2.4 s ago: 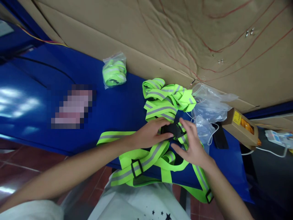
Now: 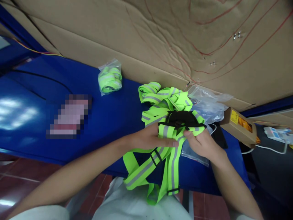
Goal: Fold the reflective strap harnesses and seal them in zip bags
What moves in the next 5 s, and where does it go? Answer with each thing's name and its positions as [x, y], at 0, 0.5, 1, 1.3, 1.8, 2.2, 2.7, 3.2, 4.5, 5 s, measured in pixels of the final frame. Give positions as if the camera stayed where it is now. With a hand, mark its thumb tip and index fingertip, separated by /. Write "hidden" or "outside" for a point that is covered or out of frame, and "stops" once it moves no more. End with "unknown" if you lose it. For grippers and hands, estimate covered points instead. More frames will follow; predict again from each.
neon green reflective strap harness with black buckles: [167, 147] [162, 147] [161, 150] [161, 151] [164, 147] [162, 150] [167, 149] [175, 149] [172, 151] [172, 152]
left hand: [181, 144]/[182, 138] [178, 132]/[182, 123] [179, 137]/[180, 127] [179, 138]/[178, 131] [182, 148]/[182, 146] [179, 149]/[178, 145] [180, 164]/[178, 155] [187, 159]/[189, 166] [181, 162]/[188, 161] [187, 155]/[190, 161]
right hand: [180, 131]/[173, 125] [175, 131]/[179, 112] [173, 130]/[173, 116] [172, 131]/[168, 122] [180, 122]/[184, 135] [174, 129]/[170, 118] [166, 142]/[167, 123] [183, 126]/[185, 140] [173, 142]/[172, 120] [171, 136]/[173, 123]

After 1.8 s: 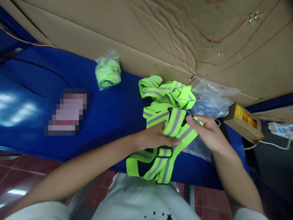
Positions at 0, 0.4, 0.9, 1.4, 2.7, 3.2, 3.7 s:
neon green reflective strap harness with black buckles: [167, 144] [165, 147] [171, 146] [179, 146] [176, 148] stops
left hand: [187, 146]/[186, 143] [183, 145]/[182, 142] [184, 161]/[182, 152] [192, 157]/[194, 163] [186, 159]/[192, 157] [192, 152]/[194, 157] [188, 158]/[196, 161]
right hand: [184, 118]/[188, 131] [178, 125]/[173, 114] [169, 139]/[170, 118] [188, 122]/[189, 137] [177, 139]/[176, 116] [175, 132]/[176, 119] [181, 121]/[180, 116]

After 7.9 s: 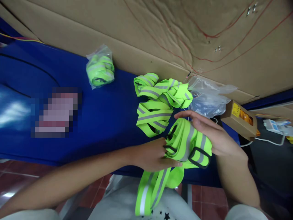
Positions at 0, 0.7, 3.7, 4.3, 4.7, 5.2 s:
neon green reflective strap harness with black buckles: [181, 150] [173, 150] [173, 133] [178, 139] [172, 133] [172, 145]
left hand: [183, 165]/[179, 167] [183, 155]/[183, 147] unknown
right hand: [189, 121]/[178, 120] [171, 137]/[172, 115] [175, 133]/[174, 115] [184, 119]/[176, 115] [181, 119]/[175, 109] [165, 162]/[159, 121]

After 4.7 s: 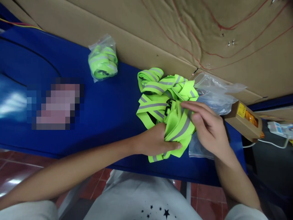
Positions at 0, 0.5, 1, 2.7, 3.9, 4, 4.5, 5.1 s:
neon green reflective strap harness with black buckles: [177, 131] [176, 143] [184, 136] [186, 144] [177, 157] [178, 156] [179, 144] [192, 130]
left hand: [184, 146]/[181, 142] [180, 156]/[180, 158] [191, 162]/[193, 152] [183, 172]/[181, 167] [177, 182]/[169, 180] [172, 176]/[168, 183] [179, 158]/[169, 166] [186, 135]/[186, 123]
right hand: [188, 117]/[181, 106] [169, 160]/[163, 118] [180, 133]/[183, 103] [196, 129]/[176, 135] [182, 191]/[166, 134] [179, 191]/[167, 132] [174, 158]/[172, 125] [200, 129]/[185, 117]

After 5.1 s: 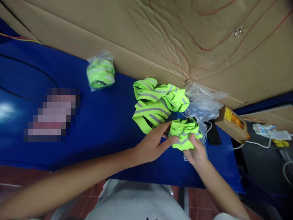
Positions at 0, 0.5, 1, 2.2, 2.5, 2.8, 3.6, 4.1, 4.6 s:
neon green reflective strap harness with black buckles: [185, 134] [179, 135] [177, 133] [173, 136] [176, 142] [183, 180] [176, 152] [174, 147] [177, 148]
clear plastic zip bag: [200, 131] [200, 131] [200, 131] [200, 131] [200, 131] [186, 136] [184, 123] stops
left hand: [179, 139]/[179, 128] [177, 131]/[172, 131] [178, 135]/[174, 124] [176, 144]/[170, 131] [181, 152]/[172, 140] [185, 197]/[191, 176] [183, 162]/[182, 152] [182, 157]/[176, 140] [182, 159]/[181, 141]
right hand: [191, 133]/[178, 122] [179, 133]/[178, 122] [204, 137]/[178, 121] [178, 141]/[179, 122] [208, 167]/[204, 152] [192, 156]/[187, 155] [194, 142]/[190, 138] [188, 145]/[185, 141] [192, 140]/[188, 140]

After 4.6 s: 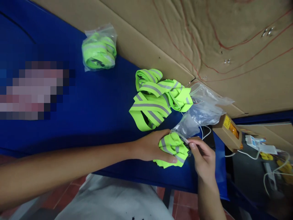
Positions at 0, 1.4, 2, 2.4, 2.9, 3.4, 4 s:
neon green reflective strap harness with black buckles: [173, 150] [172, 139] [173, 137] [173, 134] [177, 134] [178, 126] [181, 117]
clear plastic zip bag: [189, 127] [175, 128] [176, 121] [186, 112] [195, 115] [186, 118] [186, 123]
left hand: [178, 164]/[178, 143] [173, 151]/[167, 136] [174, 157]/[174, 130] [182, 132]/[179, 123] [182, 146]/[179, 132] [184, 146]/[181, 125] [182, 148]/[184, 143]
right hand: [190, 144]/[186, 143] [176, 153]/[173, 149] [177, 156]/[172, 157] [185, 156]/[202, 150] [178, 146]/[172, 146] [181, 145]/[176, 141] [194, 152]/[177, 137]

